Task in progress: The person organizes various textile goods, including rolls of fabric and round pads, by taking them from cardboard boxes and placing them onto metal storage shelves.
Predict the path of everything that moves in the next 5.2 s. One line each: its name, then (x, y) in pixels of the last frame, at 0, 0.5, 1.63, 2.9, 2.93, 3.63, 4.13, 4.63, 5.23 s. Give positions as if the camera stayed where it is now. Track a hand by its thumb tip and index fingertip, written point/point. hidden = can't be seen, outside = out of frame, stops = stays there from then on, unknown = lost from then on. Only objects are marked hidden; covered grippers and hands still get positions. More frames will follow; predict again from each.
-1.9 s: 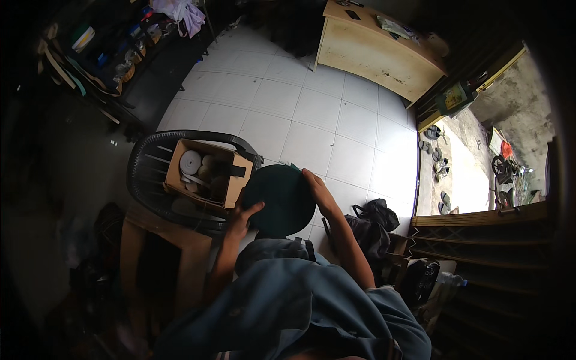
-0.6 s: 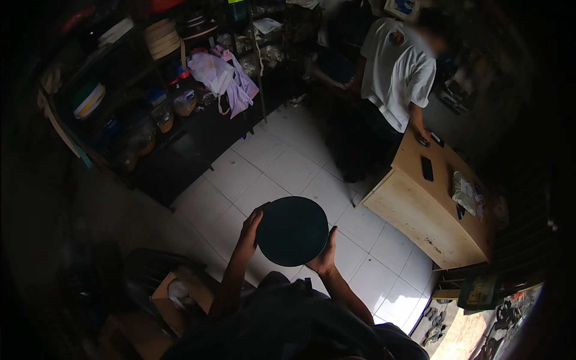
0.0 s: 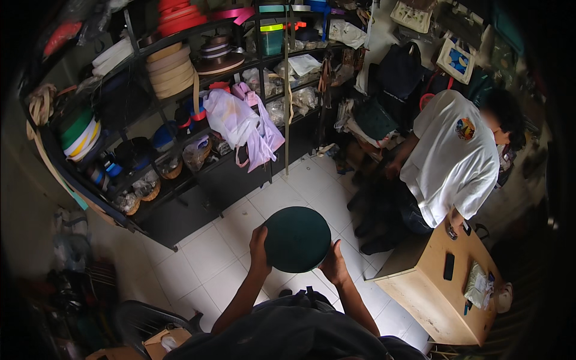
dark green webbing roll: (296, 239) (312, 134) outside hidden hidden outside outside outside hidden
left hand: (264, 227)/(269, 224) (281, 122)/(286, 124) outside outside outside outside (276, 8)/(266, 0) (280, 108)/(280, 111) (314, 227)/(315, 225)
right hand: (340, 242)/(320, 232) (336, 149)/(335, 125) outside outside outside outside outside (288, 85)/(285, 86) (282, 190)/(284, 194)

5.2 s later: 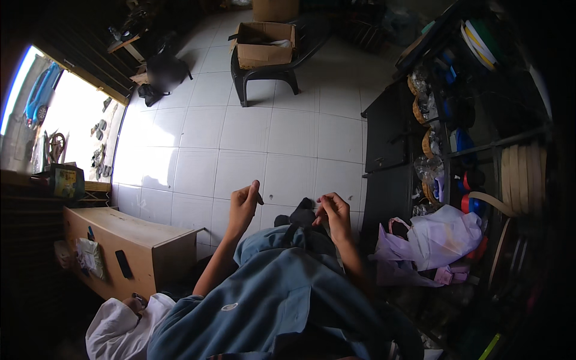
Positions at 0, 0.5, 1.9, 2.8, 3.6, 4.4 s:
left hand: (261, 187)/(263, 191) (229, 94)/(234, 96) outside outside (271, 4)/(275, 5) outside
right hand: (323, 199)/(319, 199) (287, 103)/(286, 104) (208, 5)/(207, 8) outside (268, 9)/(270, 17) outside

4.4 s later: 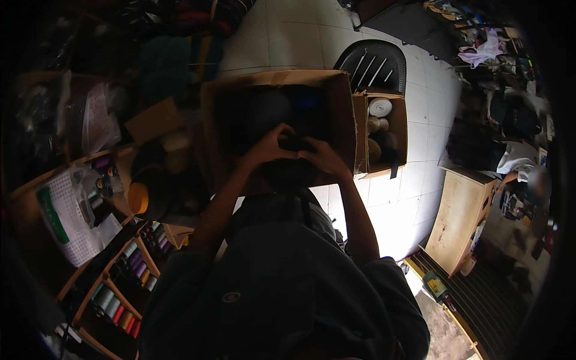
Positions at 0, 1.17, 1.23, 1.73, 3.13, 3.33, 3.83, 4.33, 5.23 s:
large black webbing roll: (272, 121) (280, 130) (275, 126) (236, 125) (247, 143) (270, 153) (328, 185) (380, 185) (397, 147)
left hand: (298, 154)/(294, 134) (266, 120)/(246, 118) (261, 122)/(241, 118) (214, 144)/(189, 128) (195, 165)/(180, 122) (223, 170)/(217, 130) (293, 185)/(286, 152) (357, 161)/(350, 154) (380, 165)/(359, 144)
right hand: (298, 155)/(301, 141) (331, 164)/(336, 159) (331, 160)/(336, 157) (316, 150)/(322, 150) (360, 148)/(368, 138) (351, 143)/(357, 132) (356, 177)/(371, 152) (388, 184)/(397, 154) (428, 149)/(434, 129)

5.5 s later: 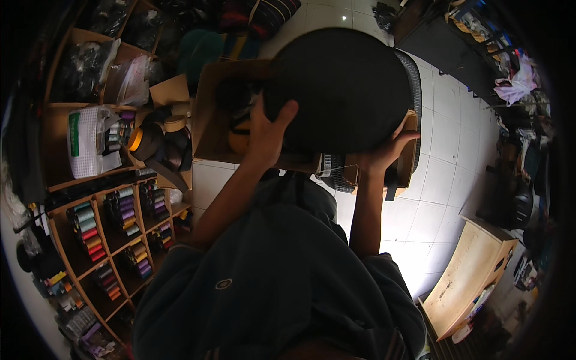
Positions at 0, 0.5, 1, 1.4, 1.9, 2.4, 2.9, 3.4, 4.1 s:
large black webbing roll: (338, 92) (256, 30) (255, 108) (264, 126) (312, 139) (361, 175) (398, 175) (457, 152) (347, 209)
left hand: (295, 100)/(281, 85) (207, 61)/(193, 50) (196, 118)/(194, 103) (226, 150)/(226, 135) (263, 163)/(268, 138) (311, 129)/(306, 132) (332, 194)/(329, 184) (272, 151)/(272, 153) (337, 203)/(356, 175)
right hand: (398, 118)/(394, 99) (318, 120)/(324, 115) (333, 121)/(346, 105) (328, 115)/(327, 116) (329, 142)/(347, 112) (370, 179)/(380, 149) (432, 193)/(464, 167) (498, 178)/(520, 177) (348, 210)/(362, 184)

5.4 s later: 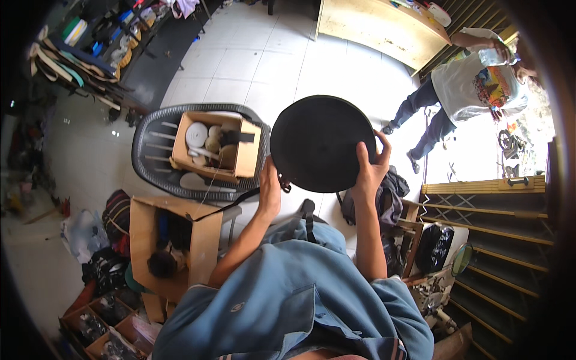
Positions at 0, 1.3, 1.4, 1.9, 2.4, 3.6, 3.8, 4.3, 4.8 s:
large black webbing roll: (322, 144) outside outside outside outside outside outside (93, 3) (84, 13)
left hand: (268, 159)/(281, 156) outside/(212, 5) outside/(199, 1) outside (187, 4)/(180, 12) outside/(121, 2) (103, 1)/(102, 5) (76, 17)/(77, 18) (69, 21)/(70, 22)
right hand: (358, 145)/(373, 133) (259, 24)/(260, 22) (265, 2)/outside outside outside outside outside outside outside

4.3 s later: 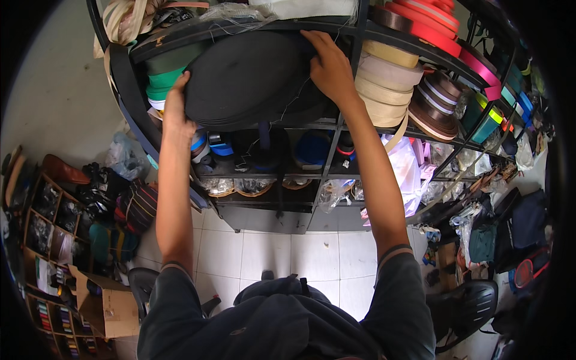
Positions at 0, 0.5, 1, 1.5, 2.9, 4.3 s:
large black webbing roll: (252, 77) (232, 69) (252, 77) (260, 77) (252, 73) (186, 94)
left hand: (186, 72)/(198, 70) (176, 62)/(188, 58) (206, 88)/(218, 78) (212, 96)/(218, 88) (230, 93)/(241, 80) (128, 114)/(137, 104)
right hand: (316, 59)/(304, 33) (310, 60)/(292, 39) (305, 63)/(288, 35) (303, 57)/(294, 32) (268, 48)/(283, 38) (274, 65)/(279, 45)

